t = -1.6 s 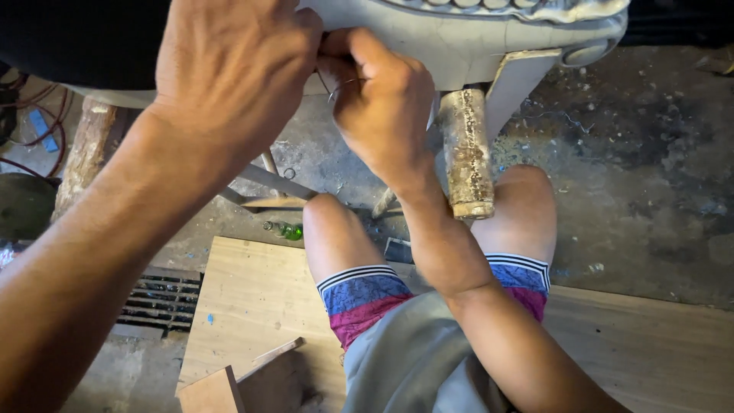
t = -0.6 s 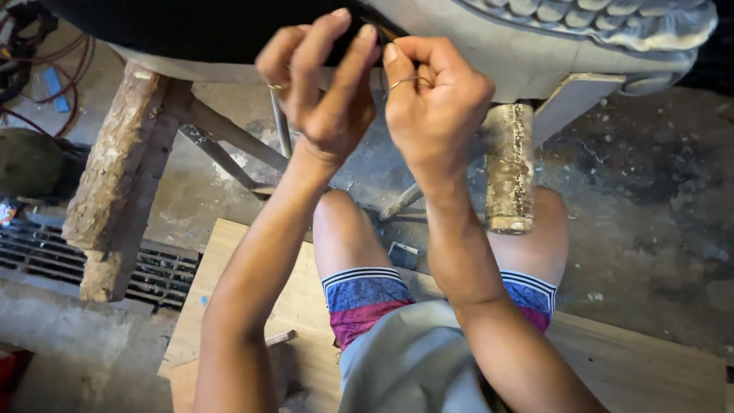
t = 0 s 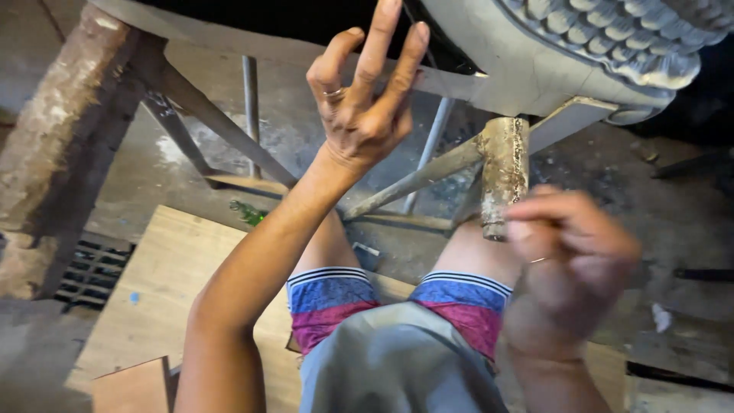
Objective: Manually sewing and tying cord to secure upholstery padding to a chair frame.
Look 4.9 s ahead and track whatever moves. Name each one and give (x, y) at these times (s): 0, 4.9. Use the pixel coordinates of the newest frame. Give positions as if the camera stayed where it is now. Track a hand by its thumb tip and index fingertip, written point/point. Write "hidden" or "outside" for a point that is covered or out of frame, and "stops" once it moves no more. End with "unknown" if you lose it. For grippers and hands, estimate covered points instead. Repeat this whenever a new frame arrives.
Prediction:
left hand: (391, 70)/(421, 32) (409, 88)/(411, 48)

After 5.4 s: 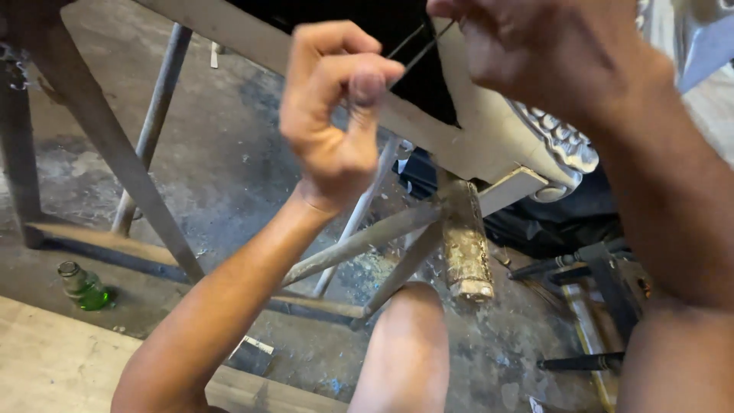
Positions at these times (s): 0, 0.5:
thin black sewing cord: (413, 53) (382, 42)
left hand: (372, 73)/(392, 71) (361, 32)/(381, 60)

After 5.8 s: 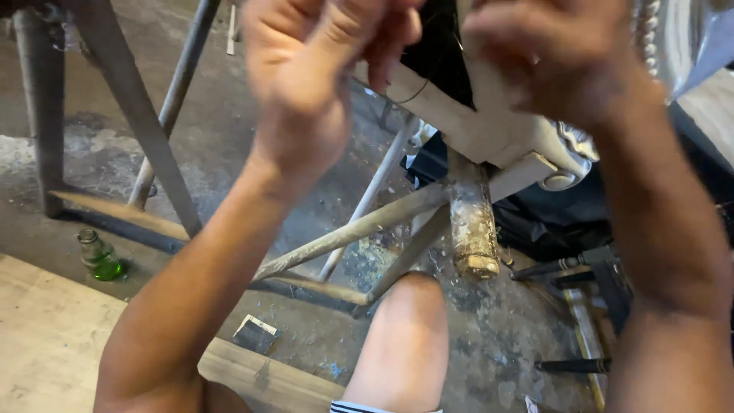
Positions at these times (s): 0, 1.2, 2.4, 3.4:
thin black sewing cord: (415, 92) (480, 133) (564, 123) hidden
left hand: outside/(402, 24) (421, 61)/(454, 39) (423, 12)/(413, 26) (446, 56)/(445, 49)
right hand: (474, 30)/(471, 45) (582, 254)/(561, 251) (657, 292)/(612, 276) (555, 191)/(552, 164)

